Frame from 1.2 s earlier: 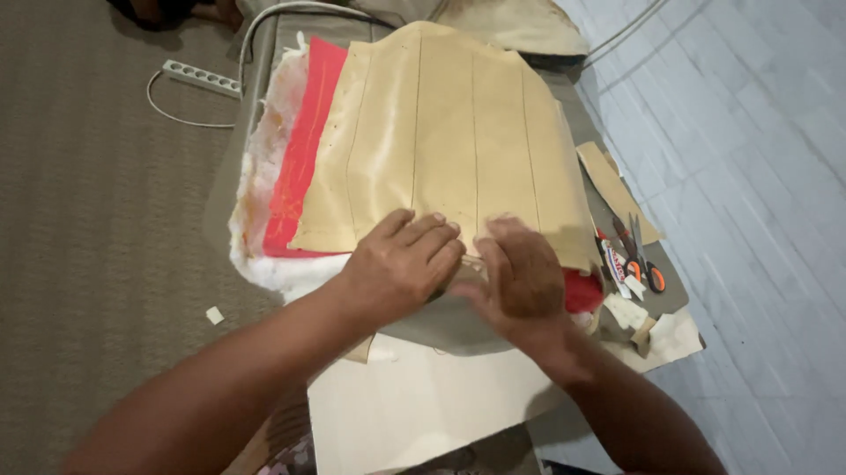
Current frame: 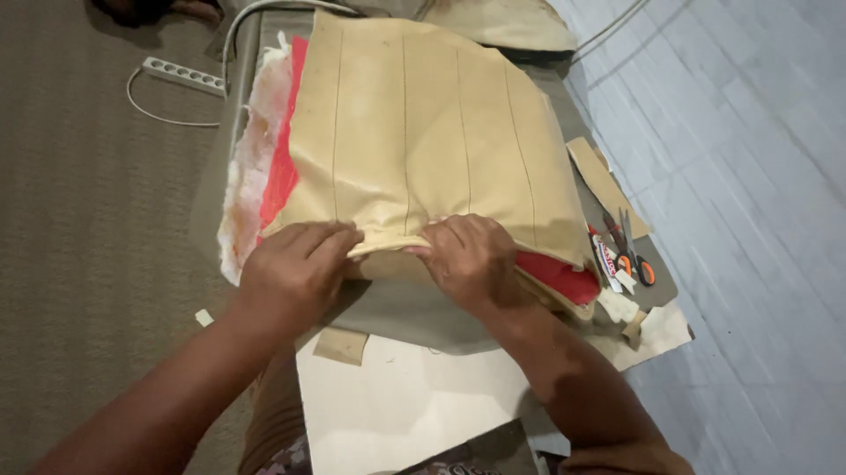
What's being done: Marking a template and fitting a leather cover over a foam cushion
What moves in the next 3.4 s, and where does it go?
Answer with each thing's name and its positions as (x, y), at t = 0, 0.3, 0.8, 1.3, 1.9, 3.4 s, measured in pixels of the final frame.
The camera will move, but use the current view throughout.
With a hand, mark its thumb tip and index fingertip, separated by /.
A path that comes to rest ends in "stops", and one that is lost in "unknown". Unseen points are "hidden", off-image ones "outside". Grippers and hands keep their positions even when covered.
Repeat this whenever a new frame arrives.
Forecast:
tan leather cover: (426, 142) (425, 145) (427, 146) (436, 146) (446, 144) (441, 151)
white foam cushion with red fabric: (271, 158) (273, 143) (276, 138) (289, 154) (297, 161) (275, 155)
left hand: (363, 253)/(359, 236) (367, 221)/(360, 207) (365, 213)/(353, 209) (480, 277)/(507, 257) (502, 236)/(499, 233) (386, 263)/(376, 235)
right hand: (407, 253)/(429, 235) (372, 256)/(399, 220) (482, 264)/(508, 225) (527, 266)/(530, 236) (514, 281)/(540, 260) (440, 268)/(469, 240)

